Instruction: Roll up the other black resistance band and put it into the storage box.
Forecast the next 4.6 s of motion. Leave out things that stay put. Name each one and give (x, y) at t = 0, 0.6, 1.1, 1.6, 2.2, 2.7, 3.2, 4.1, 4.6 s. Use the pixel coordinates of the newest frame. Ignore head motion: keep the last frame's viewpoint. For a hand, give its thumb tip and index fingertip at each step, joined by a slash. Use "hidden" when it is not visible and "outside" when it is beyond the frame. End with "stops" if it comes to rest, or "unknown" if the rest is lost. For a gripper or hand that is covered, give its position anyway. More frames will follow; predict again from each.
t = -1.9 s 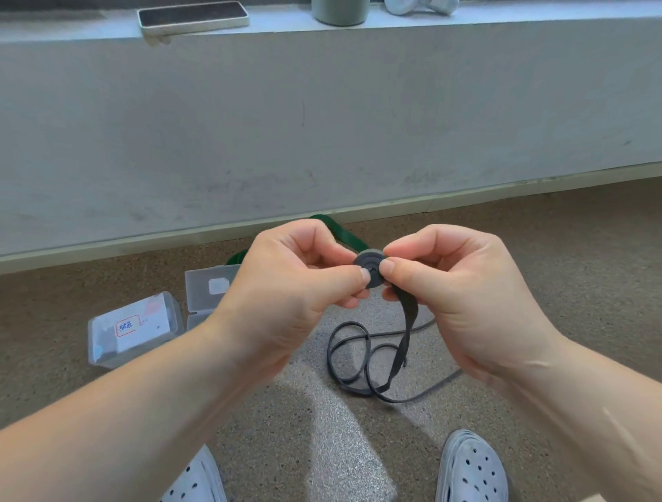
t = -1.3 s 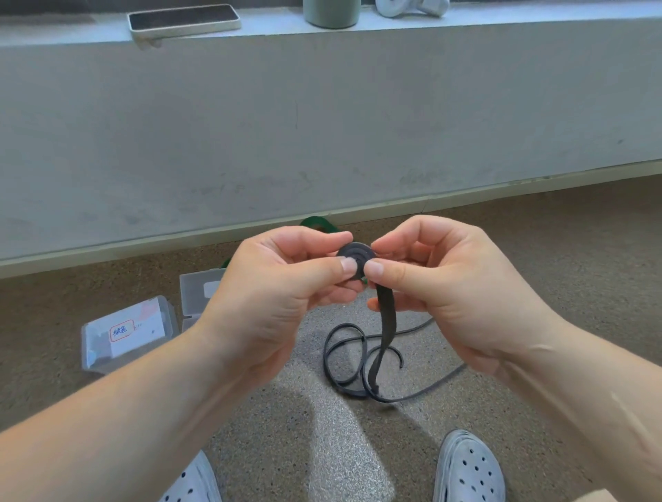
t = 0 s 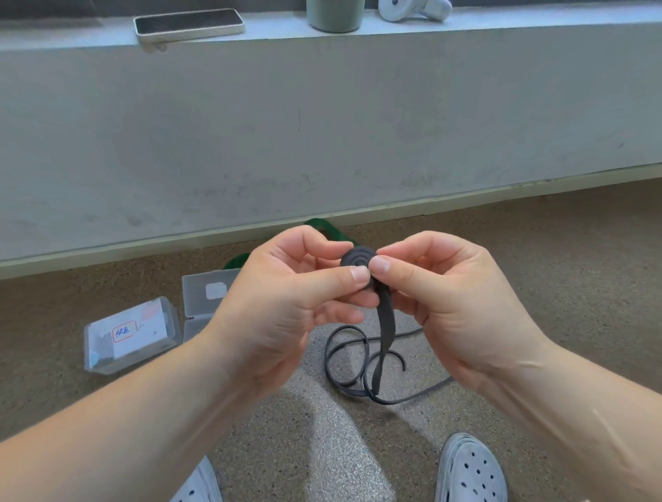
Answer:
black resistance band: (361, 262) (358, 260) (360, 280) (358, 263) (359, 262) (365, 271) (358, 261) stops
left hand: (383, 293)/(354, 257) (360, 270)/(367, 240) (359, 289)/(349, 269) (358, 275)/(348, 247) (354, 267)/(364, 239) (362, 283)/(350, 264) (351, 266)/(358, 238) (363, 278)/(350, 247) (361, 278)/(369, 239)
right hand: (376, 271)/(379, 263) (369, 265)/(375, 261) (369, 281)/(371, 272) (367, 273)/(376, 270) (372, 268)/(380, 249) (371, 277)/(374, 258) (367, 270)/(379, 262) (371, 268)/(384, 266) (376, 263)/(385, 266)

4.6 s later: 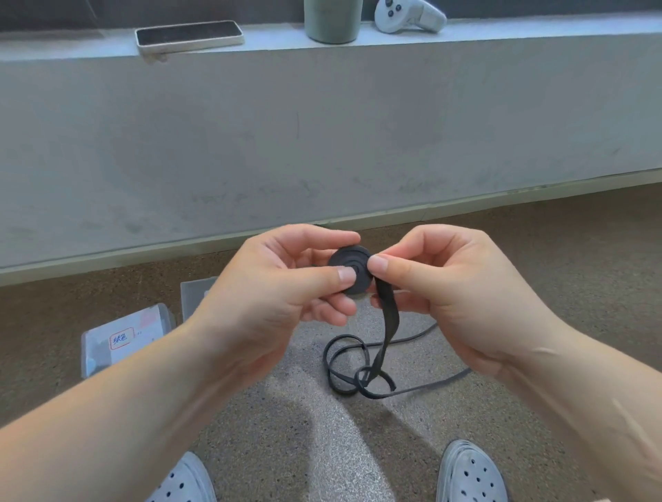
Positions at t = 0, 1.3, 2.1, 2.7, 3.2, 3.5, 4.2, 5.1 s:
black resistance band: (353, 268) (356, 281) (358, 276) (349, 258) (354, 277) (345, 253) (353, 270) (355, 274)
left hand: (358, 284)/(365, 246) (368, 297)/(344, 267) (358, 282)/(343, 262) (349, 262)/(338, 234) (357, 285)/(372, 245) (347, 260)/(340, 226) (363, 284)/(372, 231) (361, 282)/(328, 261)
right hand: (372, 269)/(381, 272) (367, 282)/(376, 265) (371, 276)/(379, 268) (369, 265)/(375, 263) (367, 275)/(372, 264) (365, 272)/(376, 273) (369, 269)/(384, 266) (371, 274)/(370, 259)

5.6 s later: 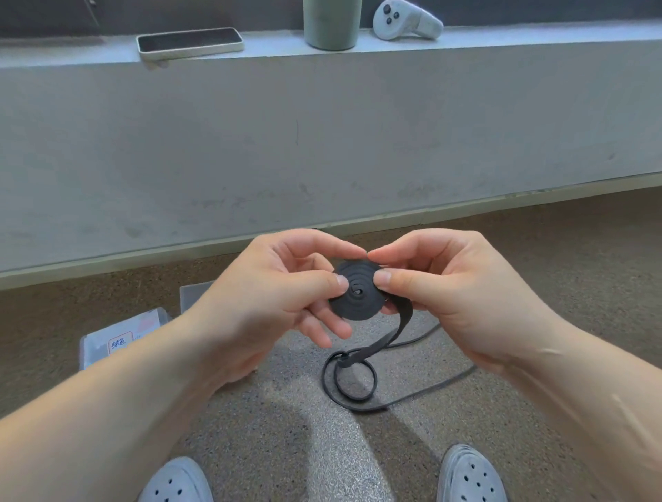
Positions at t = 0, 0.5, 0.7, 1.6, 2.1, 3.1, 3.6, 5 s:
black resistance band: (359, 289) (348, 271) (350, 272) (349, 267) (351, 274) (345, 265) (354, 281) (352, 276)
left hand: (355, 288)/(368, 260) (343, 266)/(331, 252) (350, 273)/(331, 257) (359, 273)/(345, 241) (357, 284)/(366, 248) (346, 269)/(345, 236) (350, 281)/(335, 262) (353, 283)/(366, 242)
right hand: (374, 281)/(371, 269) (367, 276)/(379, 273) (367, 274)/(379, 272) (370, 269)/(384, 269) (372, 272)/(378, 265) (368, 268)/(377, 266) (373, 278)/(373, 265) (379, 267)/(387, 266)

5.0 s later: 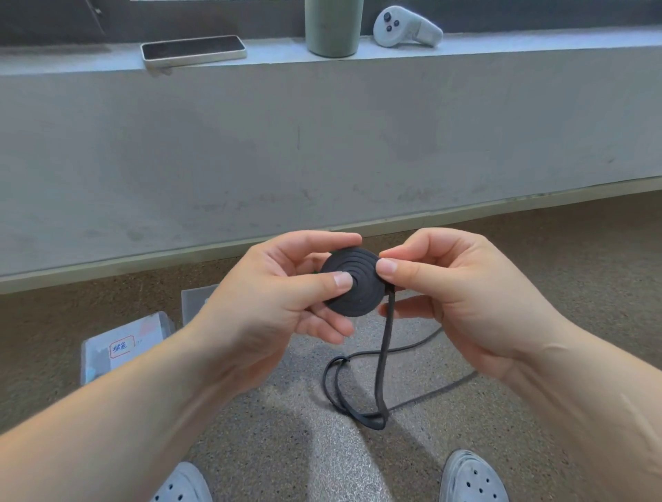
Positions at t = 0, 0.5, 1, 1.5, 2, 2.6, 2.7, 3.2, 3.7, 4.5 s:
black resistance band: (354, 281) (348, 278) (349, 282) (346, 270) (351, 276) (351, 271) (354, 279) (350, 278) (344, 274) (339, 266)
left hand: (354, 287)/(367, 246) (353, 279)/(337, 254) (346, 281)/(357, 251) (344, 268)/(338, 241) (353, 297)/(371, 242) (354, 290)/(345, 243) (354, 285)/(338, 251) (352, 280)/(357, 243) (346, 279)/(341, 247) (353, 288)/(343, 232)
right hand: (380, 271)/(388, 270) (371, 277)/(372, 262) (371, 283)/(372, 262) (373, 271)/(375, 260) (379, 271)/(372, 250) (379, 268)/(382, 254) (379, 272)/(377, 258) (376, 267)/(377, 255) (364, 279)/(371, 262) (368, 279)/(371, 256)

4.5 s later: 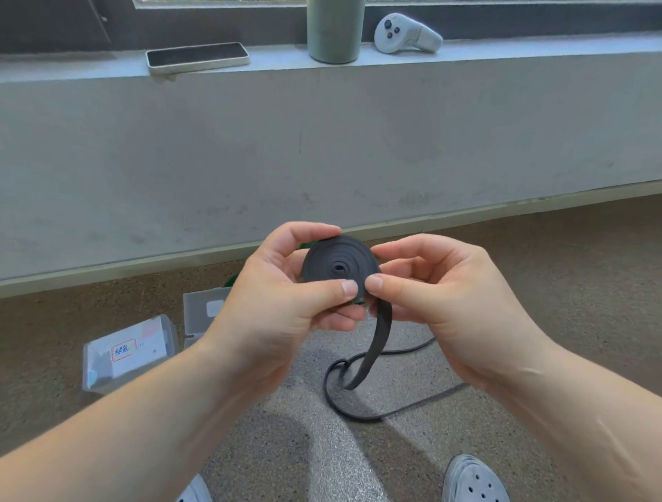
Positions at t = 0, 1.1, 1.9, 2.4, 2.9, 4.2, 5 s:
black resistance band: (341, 269) (346, 264) (353, 268) (354, 278) (352, 286) (339, 262) (361, 283)
left hand: (355, 291)/(345, 236) (351, 274)/(337, 232) (364, 296)/(360, 225) (363, 305)/(360, 247) (356, 304)/(362, 251) (348, 278)/(333, 229) (344, 276)/(333, 256)
right hand: (370, 282)/(373, 259) (369, 273)/(376, 252) (380, 273)/(372, 240) (379, 277)/(375, 252) (373, 282)/(382, 262) (382, 269)/(370, 257) (384, 275)/(378, 254)

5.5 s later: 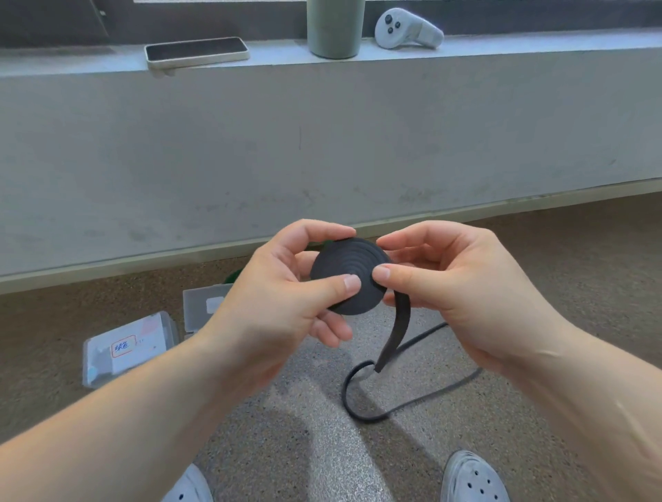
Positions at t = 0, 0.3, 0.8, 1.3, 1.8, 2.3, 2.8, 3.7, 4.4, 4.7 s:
black resistance band: (351, 275) (343, 261) (349, 268) (352, 277) (341, 260) (359, 281) (345, 257) (353, 289) (341, 263) (357, 277)
left hand: (357, 283)/(359, 240) (349, 264)/(342, 221) (352, 275)/(336, 244) (352, 285)/(360, 237) (344, 267)/(333, 224) (353, 281)/(347, 241) (343, 257)/(343, 214) (356, 293)/(369, 249) (342, 268)/(334, 229) (351, 286)/(347, 242)
right hand: (374, 275)/(380, 254) (378, 266)/(384, 248) (372, 269)/(383, 254) (378, 275)/(384, 249) (378, 262)/(379, 253) (385, 274)/(384, 250) (378, 267)/(385, 241) (381, 279)/(377, 255) (370, 277)/(376, 247) (381, 278)/(375, 245)

